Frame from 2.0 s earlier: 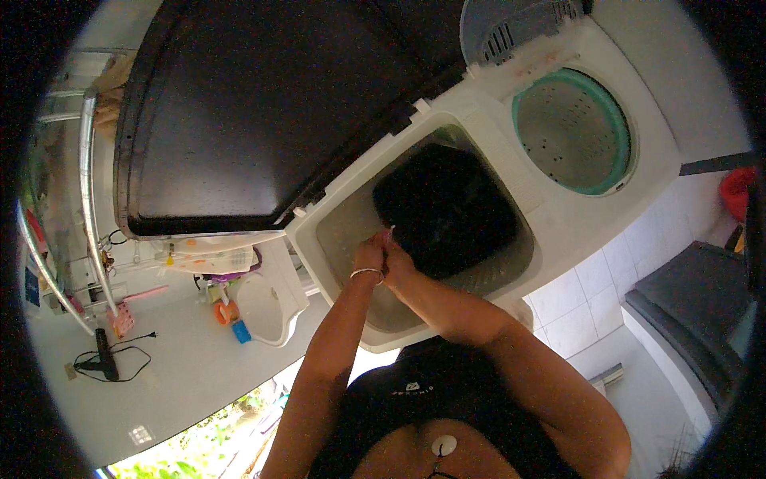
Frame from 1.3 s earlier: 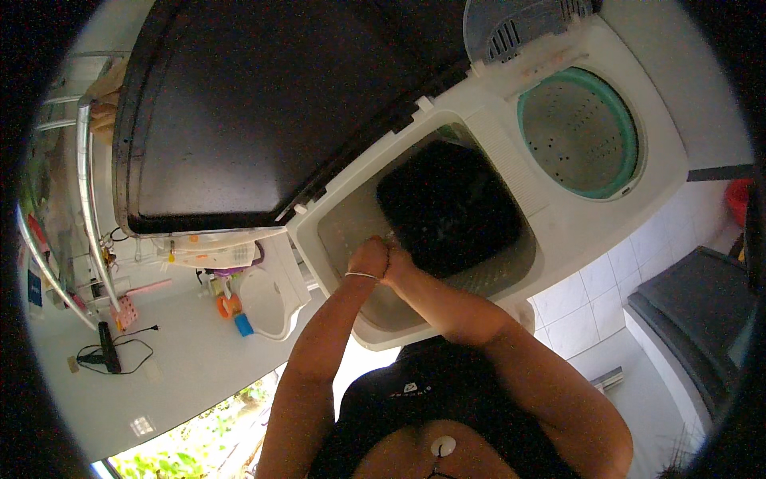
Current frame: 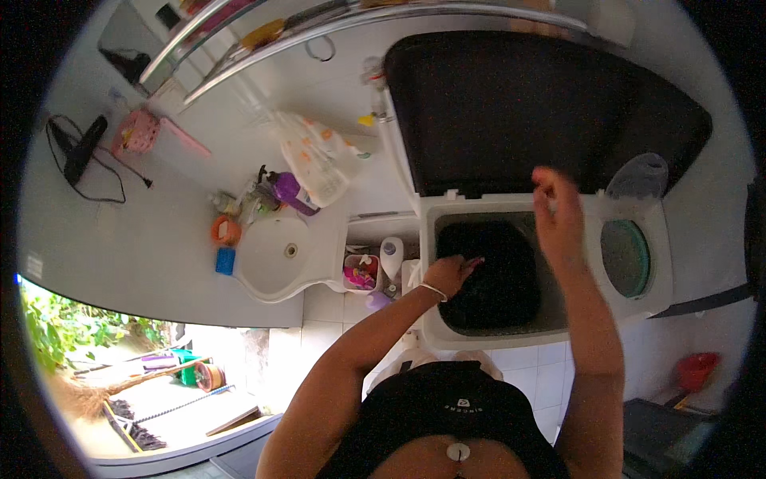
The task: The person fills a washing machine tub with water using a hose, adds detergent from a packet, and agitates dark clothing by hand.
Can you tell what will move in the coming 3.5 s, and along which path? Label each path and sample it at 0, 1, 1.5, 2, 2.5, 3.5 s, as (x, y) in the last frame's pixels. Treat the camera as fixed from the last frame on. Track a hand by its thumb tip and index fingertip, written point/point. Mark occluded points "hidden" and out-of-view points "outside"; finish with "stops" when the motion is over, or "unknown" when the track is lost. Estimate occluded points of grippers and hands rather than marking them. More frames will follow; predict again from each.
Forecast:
pink detergent packet: (474, 260) (343, 254) (328, 261) (318, 260) stops
large dark washing machine lid: (497, 114) (517, 119) (509, 122) (531, 189) (515, 274) (500, 265)
left hand: (470, 269)/(464, 265) (344, 264)/(340, 259) (328, 273)/(325, 276) (328, 268)/(333, 264) (285, 328)/(433, 377) (271, 339)/(421, 357)
right hand: (536, 193)/(540, 175) (555, 75)/(525, 29) (548, 68)/(532, 35) (574, 195)/(568, 166) (512, 357)/(509, 351) (496, 164)/(501, 159)

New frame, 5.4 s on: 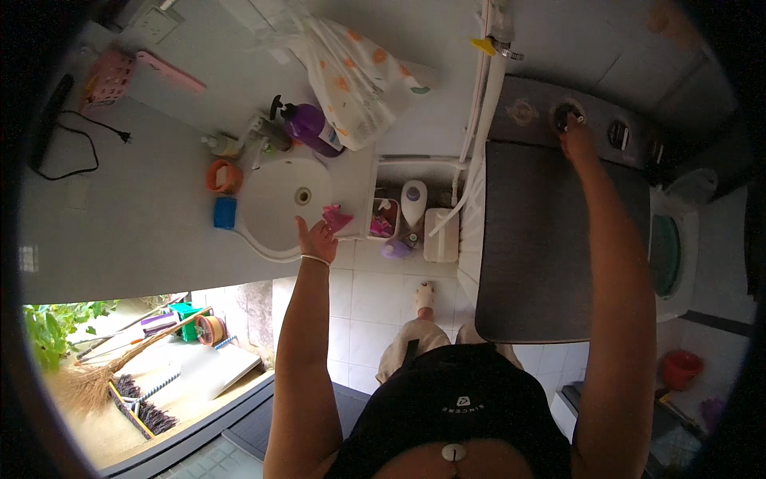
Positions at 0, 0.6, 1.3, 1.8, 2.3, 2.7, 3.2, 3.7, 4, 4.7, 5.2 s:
large dark washing machine lid: (553, 239) (553, 239) (584, 252) (651, 187) (643, 175) (639, 169) (635, 161) (631, 154) stops
left hand: (294, 219)/(327, 221) (360, 237)/(344, 216) (496, 355)/(546, 316) (615, 201)/(616, 186) (624, 207)/(599, 160) (619, 194)/(591, 149) (618, 181)/(588, 132) (627, 171)/(588, 114) (623, 172)/(583, 111) (622, 177)/(581, 114) (625, 181)/(577, 117)
right hand: (561, 114)/(562, 131) (547, 285)/(551, 258) (585, 343)/(591, 315) (723, 229)/(731, 209) (735, 228)/(736, 198) (736, 219)/(735, 195) (738, 208)/(729, 188) (739, 197)/(731, 177) (739, 200)/(732, 177) stops

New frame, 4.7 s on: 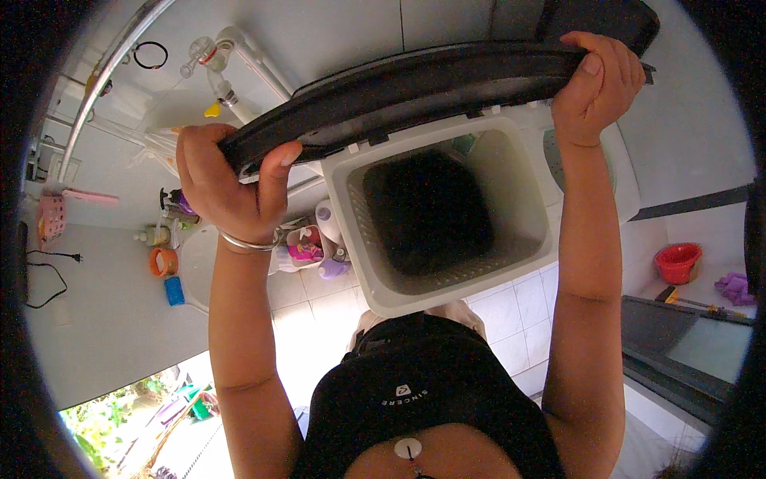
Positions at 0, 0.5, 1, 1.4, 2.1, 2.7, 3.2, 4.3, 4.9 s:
large dark washing machine lid: (416, 93) (419, 94) (420, 95) (421, 95) (418, 95) (418, 95) (419, 94) (401, 57) (392, 60)
left hand: (309, 145)/(233, 134) (309, 148)/(232, 138) (306, 150)/(234, 139) (303, 149)/(233, 139) (303, 152)/(232, 139) (300, 157)/(230, 141) (297, 156)/(232, 143) (316, 191)/(261, 158) (402, 280)/(378, 240)
right hand: (591, 50)/(567, 34) (592, 53)/(570, 37) (591, 56)/(570, 39) (592, 56)/(571, 41) (594, 57)/(571, 39) (594, 57)/(571, 40) (594, 59)/(573, 42) outside outside

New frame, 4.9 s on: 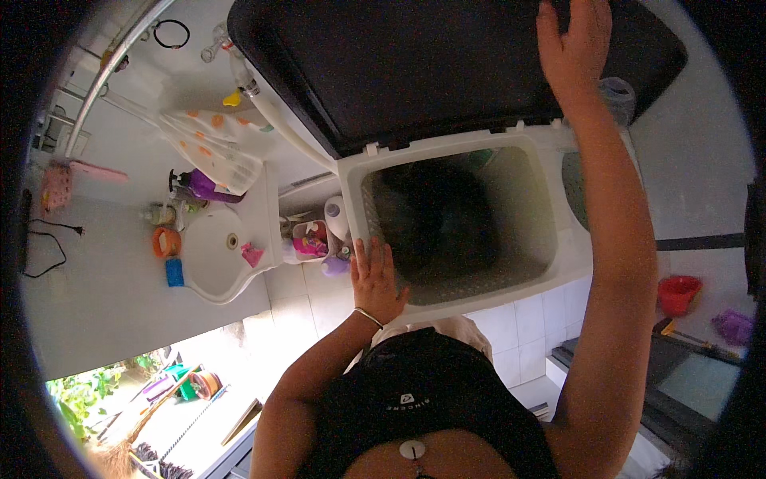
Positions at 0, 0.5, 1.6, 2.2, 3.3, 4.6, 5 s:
large dark washing machine lid: (425, 66) (428, 47) stops
left hand: (407, 287)/(388, 245) (394, 287)/(383, 251) (388, 287)/(378, 252) (388, 289)/(379, 257) (388, 289)/(379, 263) (390, 287)/(387, 272) (392, 283)/(389, 273)
right hand: outside (474, 197)/(469, 192) (452, 279)/(455, 278) (451, 277)/(454, 277) (453, 293)/(453, 291) (424, 220)/(416, 206) (460, 262)/(452, 246)

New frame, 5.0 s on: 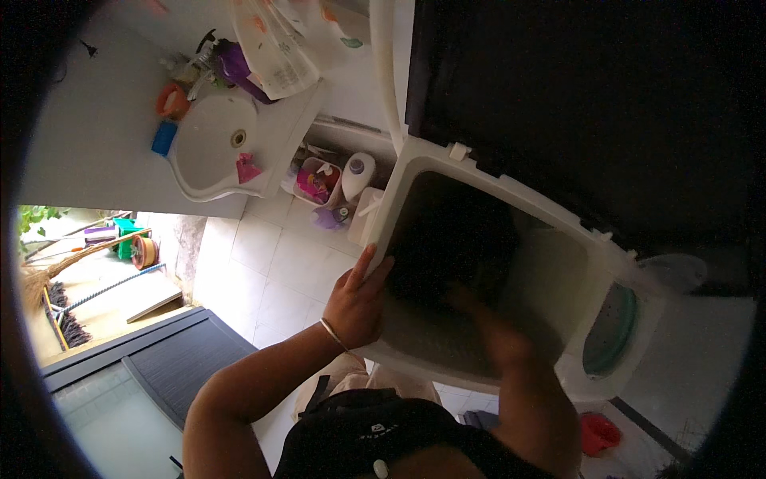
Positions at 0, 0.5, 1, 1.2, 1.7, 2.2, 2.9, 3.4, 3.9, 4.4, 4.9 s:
large dark washing machine lid: (563, 102) (563, 102) (563, 102) (563, 102) (563, 102) (563, 102) (563, 102) (563, 102) (612, 105) (607, 114) (588, 316)
dark clothing: (455, 249) (457, 288) (463, 286) (452, 282) (524, 371) (454, 251) (467, 251) (457, 290) stops
left hand: (376, 306)/(380, 292) (387, 303)/(389, 291) (385, 304)/(388, 291) (381, 307)/(383, 290) (383, 300)/(384, 287) (380, 300)/(384, 290) (373, 302)/(380, 285) (384, 302)/(385, 283) (387, 302)/(390, 278) (386, 306)/(389, 282) (373, 289)/(367, 257)
right hand: (445, 299)/(448, 278) (515, 321)/(529, 283) (525, 328)/(538, 313) (503, 334)/(514, 324) (623, 385)/(642, 365) (481, 286)/(478, 281) (470, 302)/(468, 293) (487, 346)/(494, 335) unknown

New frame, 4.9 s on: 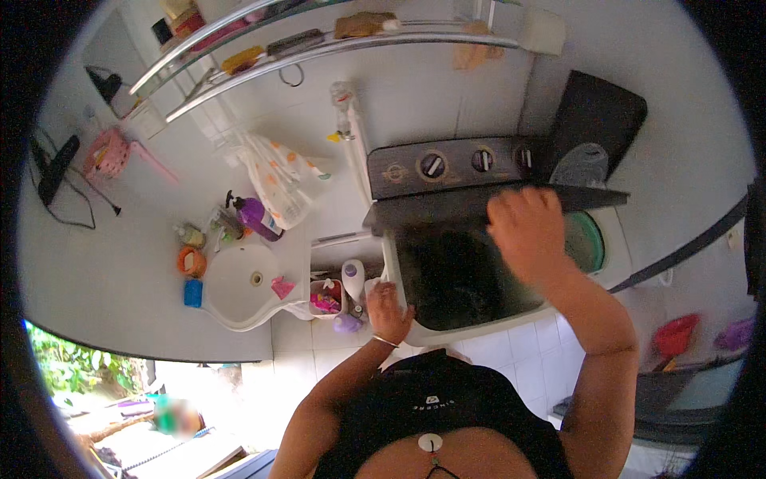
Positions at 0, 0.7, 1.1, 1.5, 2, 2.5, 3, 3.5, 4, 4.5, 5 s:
large dark washing machine lid: (485, 204) (473, 259) (468, 258) (468, 258) (468, 258) (468, 258) (468, 258) (468, 258) (468, 258) (477, 258) (476, 153)
left hand: (406, 307)/(392, 285) (406, 330)/(421, 315) (405, 329)/(418, 314) (407, 332)/(418, 317) (406, 331)/(418, 317) (404, 331)/(417, 317) (404, 331)/(416, 317) (404, 332)/(415, 318) (403, 334)/(413, 317) (392, 326)/(405, 310) (362, 163)/(349, 136)
right hand: (496, 226)/(495, 207) (461, 342)/(464, 324) (430, 185)/(441, 187) (421, 175)/(430, 177) (417, 172)/(426, 172) (421, 170)/(429, 170) (450, 158)/(459, 161) (474, 157)/(478, 166) (472, 155)/(478, 163) (473, 172)/(476, 186) (597, 222)/(595, 216)

